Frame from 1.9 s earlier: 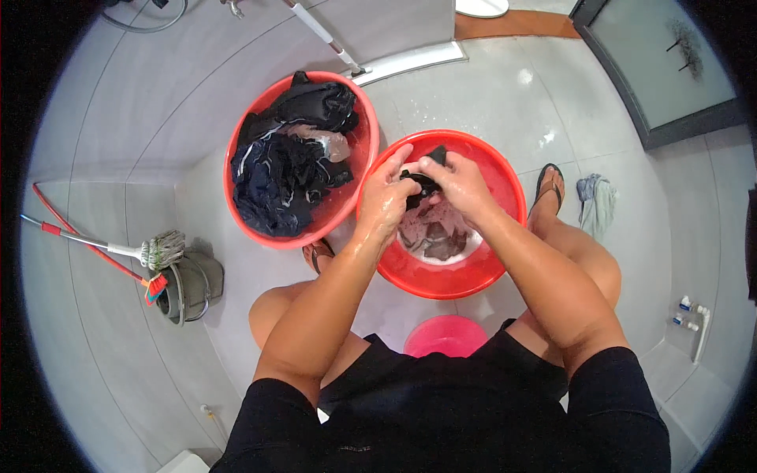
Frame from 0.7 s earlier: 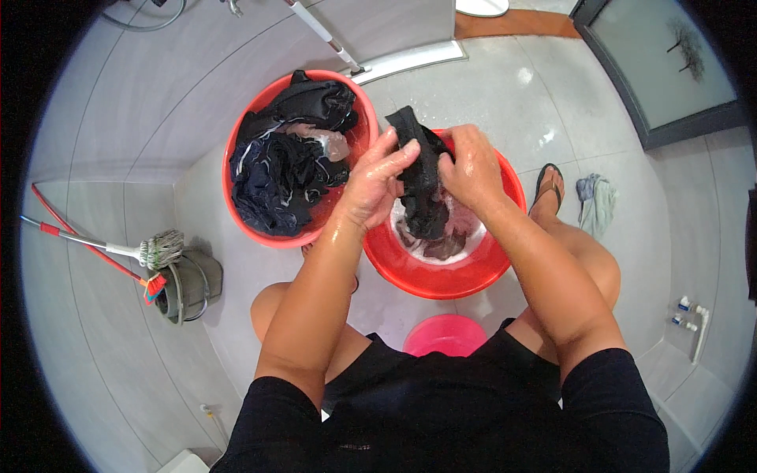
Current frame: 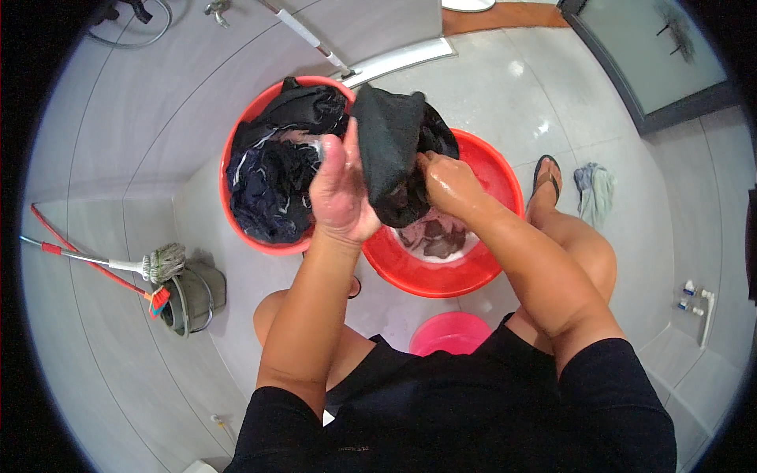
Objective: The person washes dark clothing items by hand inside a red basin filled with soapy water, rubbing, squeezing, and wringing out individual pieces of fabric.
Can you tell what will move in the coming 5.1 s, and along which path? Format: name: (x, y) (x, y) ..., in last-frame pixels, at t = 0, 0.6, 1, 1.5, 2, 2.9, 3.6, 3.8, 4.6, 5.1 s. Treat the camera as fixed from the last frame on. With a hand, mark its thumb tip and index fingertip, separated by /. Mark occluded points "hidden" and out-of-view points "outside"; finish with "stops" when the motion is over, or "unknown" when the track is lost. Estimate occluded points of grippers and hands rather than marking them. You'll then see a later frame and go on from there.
black underwear with grey lining: (396, 151) (368, 169) (384, 156) (388, 155) (382, 162) (416, 172) (421, 158) (415, 158) (411, 150) (406, 144)
left hand: (316, 136)/(376, 105) (306, 124)/(329, 108) (346, 136)/(324, 117) (346, 135)/(324, 116) (381, 158)/(354, 113) (367, 163)/(345, 171) (399, 137)/(411, 159) (405, 146)/(416, 159) (364, 139)/(373, 139) (413, 149)/(379, 113)
right hand: (426, 178)/(420, 168) (398, 195)/(390, 166) (411, 183)/(403, 130) (448, 166)/(448, 138) (421, 177)/(420, 168) (454, 133)/(440, 143) (434, 136)/(412, 134) (432, 139)/(411, 139) (438, 126)/(440, 125) (431, 141)/(429, 153)

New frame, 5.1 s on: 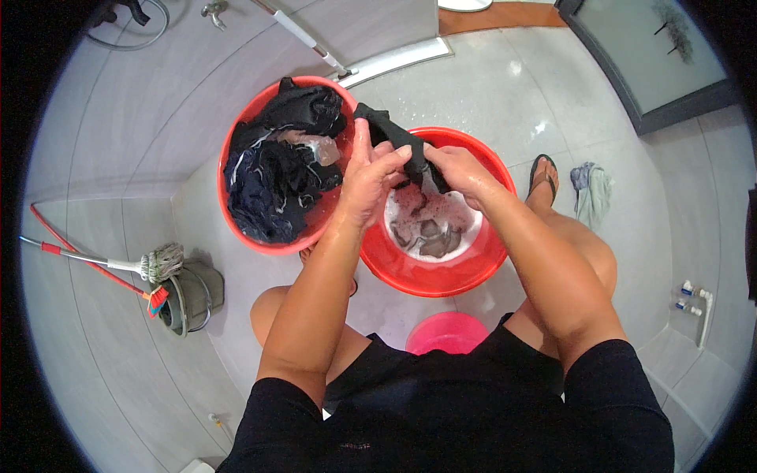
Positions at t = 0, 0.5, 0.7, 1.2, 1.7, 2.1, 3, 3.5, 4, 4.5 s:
black underwear with grey lining: (400, 144) (406, 156) (410, 159) (418, 172) (435, 204) (454, 199) (448, 191) (428, 214) (456, 223) (420, 198)
left hand: (406, 148)/(373, 114) (375, 160)/(351, 103) (371, 145)/(373, 119) (396, 189)/(386, 156) (364, 198)/(355, 167) (349, 233)/(339, 197) (370, 216)/(364, 183) (361, 218)/(354, 182) (374, 222)/(366, 184) (388, 196)/(380, 171)
right hand: (425, 141)/(423, 152) (421, 129)/(400, 148) (426, 143)/(409, 144) (417, 148)/(414, 150) (431, 182)/(436, 184) (419, 219)/(421, 214) (422, 220)/(426, 215) (430, 211)/(430, 203) (441, 214)/(451, 213) (423, 173)/(425, 179)

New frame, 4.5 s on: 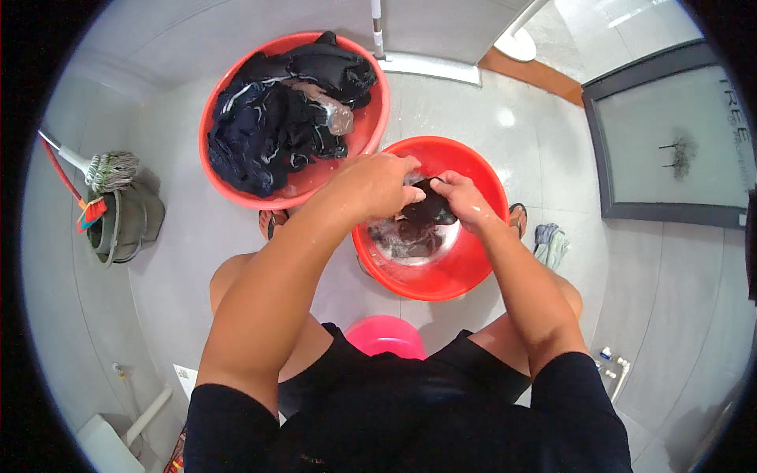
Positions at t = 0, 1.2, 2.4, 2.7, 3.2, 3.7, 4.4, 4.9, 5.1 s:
black underwear with grey lining: (428, 205) (455, 161) (461, 173) (462, 216) (455, 189) (432, 171) (443, 223) (435, 181) (430, 177)
left hand: (415, 192)/(412, 165) (442, 123)/(460, 130) (443, 131)/(447, 146) (458, 164)/(471, 164) (449, 137)/(457, 127) (421, 145)/(436, 140) (438, 156)/(450, 159) (412, 138)/(412, 122) (412, 141)/(416, 130)
right hand: (431, 182)/(429, 188) (483, 148)/(477, 142) (494, 147)/(492, 155) (461, 155)/(468, 168) (456, 149)/(460, 161) (427, 161)/(433, 163) (452, 141)/(458, 157) (463, 153)/(459, 163) (453, 145)/(442, 153)

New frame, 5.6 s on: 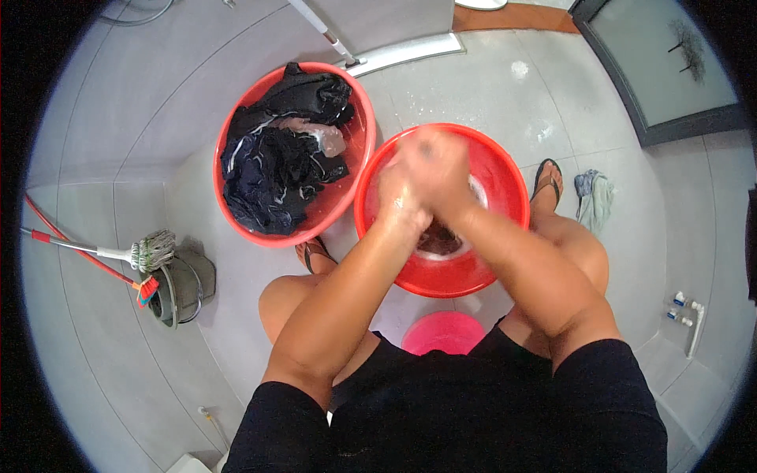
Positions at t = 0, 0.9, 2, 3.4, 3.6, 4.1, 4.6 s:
black underwear with grey lining: (434, 225) (405, 159) (405, 173) (425, 148) (391, 160) (430, 207) (401, 154)
left hand: (409, 146)/(419, 157) (364, 132)/(366, 122) (383, 135)/(372, 109) (403, 138)/(408, 145) (379, 115)/(389, 125) (395, 132)/(426, 139) (379, 124)/(389, 126)
right hand: (411, 132)/(423, 144) (411, 136)/(408, 140) (407, 163)/(411, 159) (446, 110)/(449, 122) (398, 128)/(406, 141) (401, 128)/(412, 146) (424, 155)/(423, 146)

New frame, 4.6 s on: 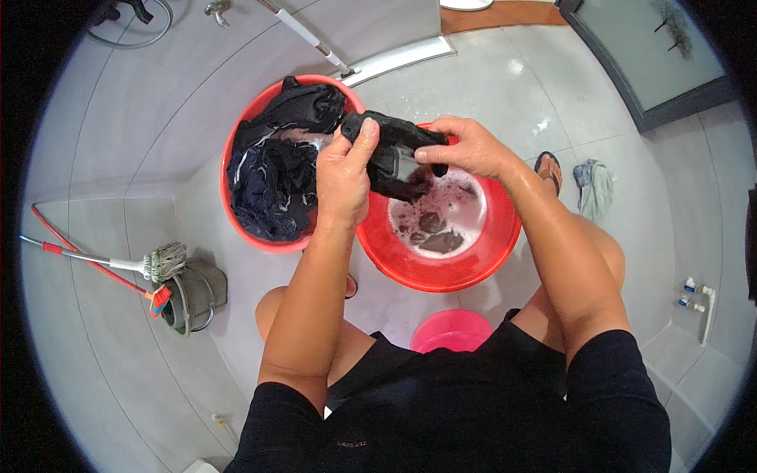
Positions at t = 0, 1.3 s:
left hand: (369, 127)/(379, 128) (390, 136)/(393, 130)
right hand: (414, 153)/(415, 146) (391, 143)/(399, 136)

